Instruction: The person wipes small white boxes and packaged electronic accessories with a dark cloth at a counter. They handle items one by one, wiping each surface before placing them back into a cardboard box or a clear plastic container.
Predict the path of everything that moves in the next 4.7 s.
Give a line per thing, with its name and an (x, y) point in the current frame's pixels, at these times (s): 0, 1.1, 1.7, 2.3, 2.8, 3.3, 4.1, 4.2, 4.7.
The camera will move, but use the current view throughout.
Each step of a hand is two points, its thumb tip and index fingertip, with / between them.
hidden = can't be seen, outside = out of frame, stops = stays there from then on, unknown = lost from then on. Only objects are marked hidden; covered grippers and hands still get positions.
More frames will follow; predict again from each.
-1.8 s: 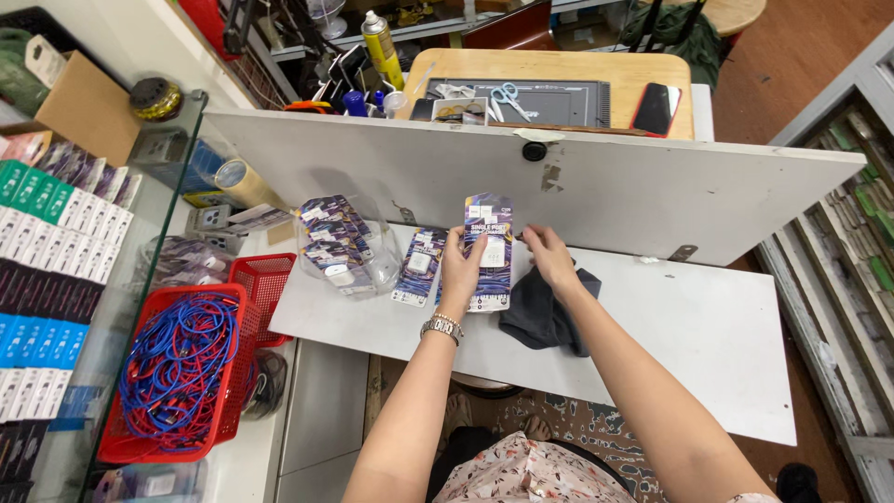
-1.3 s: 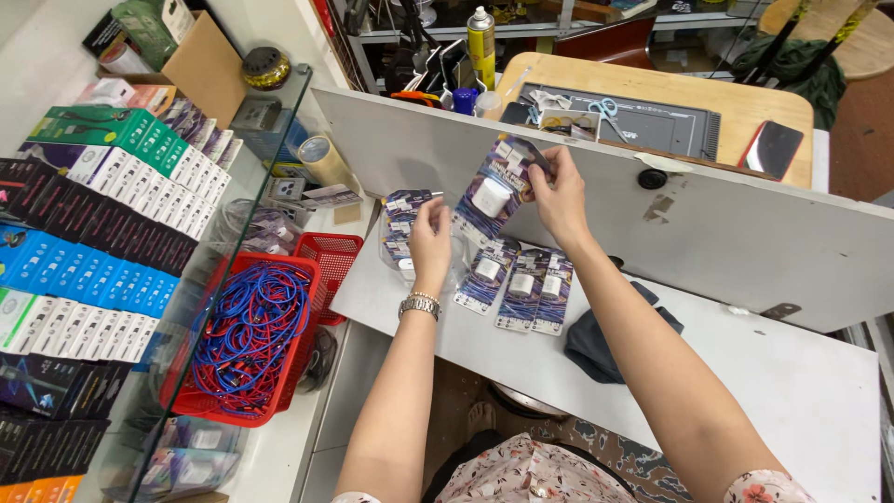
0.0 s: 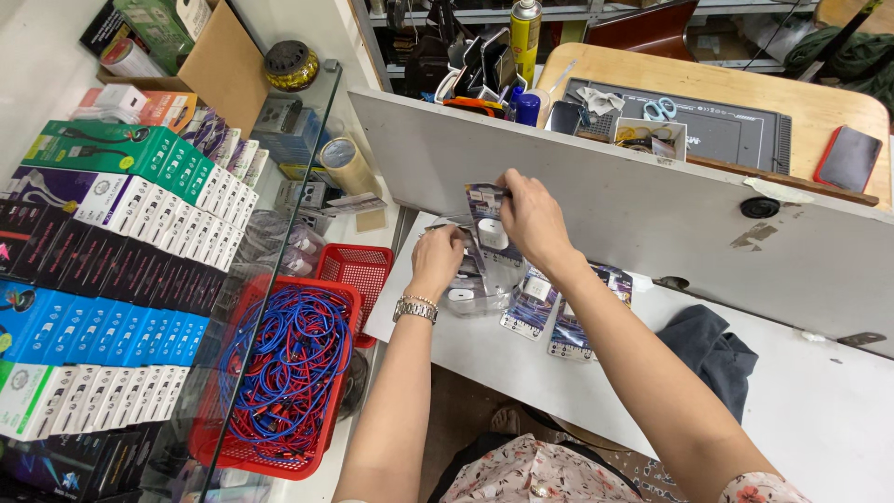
purple charger blister pack: (492, 228) hidden (498, 273) stops
purple charger blister pack: (571, 321) (571, 321) (571, 321) (646, 331) (658, 331) (647, 306) (695, 321) (703, 328) (703, 336)
dark gray cloth: (708, 358) (708, 358) (691, 395) (722, 357) (757, 345) (726, 364) (736, 334) (754, 341) (763, 329)
left hand: (456, 238)/(462, 234) (495, 253)/(502, 235) (592, 357)/(563, 308) (640, 320)/(649, 312) (644, 314)/(655, 307) (649, 295)/(623, 285) (698, 349)/(688, 335) (696, 348)/(690, 333) (702, 355)/(696, 342)
right hand: (507, 201)/(506, 187) (524, 235)/(516, 227) (653, 369)/(682, 326) (710, 354)/(715, 312) (720, 306)/(734, 289) (680, 334)/(680, 306) (705, 311)/(708, 284) (725, 308)/(722, 286) (729, 299)/(748, 271)

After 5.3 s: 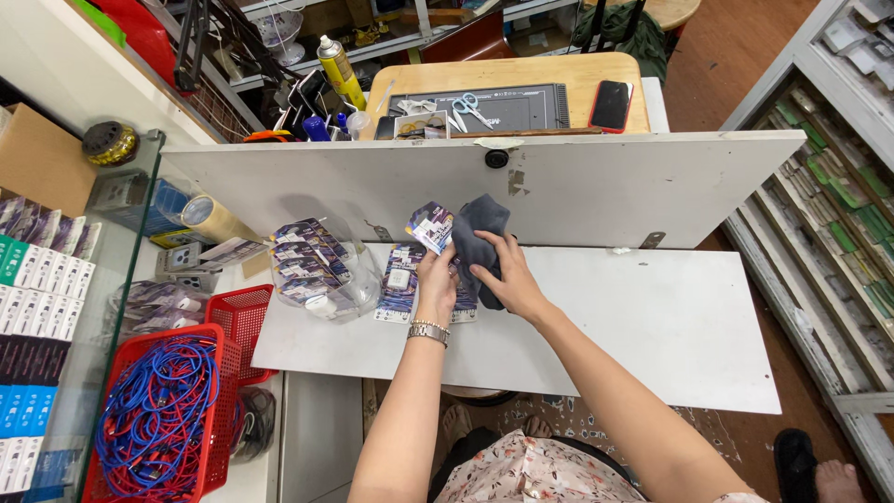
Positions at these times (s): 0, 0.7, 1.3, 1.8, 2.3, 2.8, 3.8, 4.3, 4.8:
purple charger blister pack: (436, 240) (438, 241) (316, 209) (303, 204) (309, 195) (337, 252) (343, 259) stops
purple charger blister pack: (464, 298) (464, 298) (464, 298) (464, 298) (464, 298) (464, 298) (459, 277) (456, 272) (486, 244)
dark gray cloth: (481, 245) (523, 291) (507, 261) (507, 261) (507, 261) (507, 261) (513, 282) (522, 284) (521, 261)
left hand: (451, 242)/(452, 237) (438, 250)/(433, 236) (300, 221)/(281, 200) (299, 245)/(299, 228) (298, 246)/(296, 239) (301, 245)/(300, 235) (466, 269)/(450, 258) (469, 276)/(445, 272) (482, 236)/(488, 237)
right hand: (470, 271)/(477, 233) (496, 266)/(499, 243) (317, 173)/(320, 169) (292, 167)/(295, 159) (306, 155)/(308, 147) (327, 223)/(320, 212) (488, 259)/(497, 238) (529, 301)/(531, 282) (515, 261)/(513, 247)

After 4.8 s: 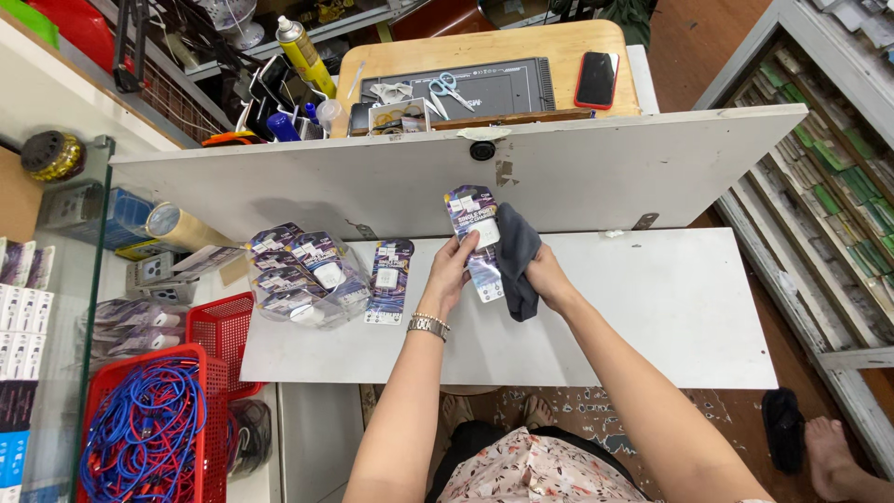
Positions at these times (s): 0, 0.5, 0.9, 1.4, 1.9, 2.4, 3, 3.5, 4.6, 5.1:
purple charger blister pack: (479, 242) (494, 219) (496, 235) (491, 228) (507, 268) (497, 244) (471, 236) (470, 245) (483, 257) (458, 249)
dark gray cloth: (517, 258) (525, 224) (528, 229) (507, 231) (502, 205) (539, 239) (520, 268) (534, 253) (541, 274) (497, 281)
left hand: (474, 234)/(480, 233) (502, 248)/(497, 227) (505, 254)/(505, 237) (500, 249)/(502, 230) (510, 254)/(504, 225) (495, 239)/(487, 214) (477, 213)/(448, 209) (451, 225)/(443, 224) (453, 232)/(486, 232) (432, 225)/(446, 218)
right hand: (510, 256)/(505, 241) (517, 231)/(523, 210) (513, 237)/(511, 207) (500, 222)/(509, 197) (497, 217)/(502, 183) (536, 209)/(520, 213) (500, 239)/(492, 244) (525, 219)/(535, 220) (534, 231)/(531, 227) (507, 292)/(494, 261)

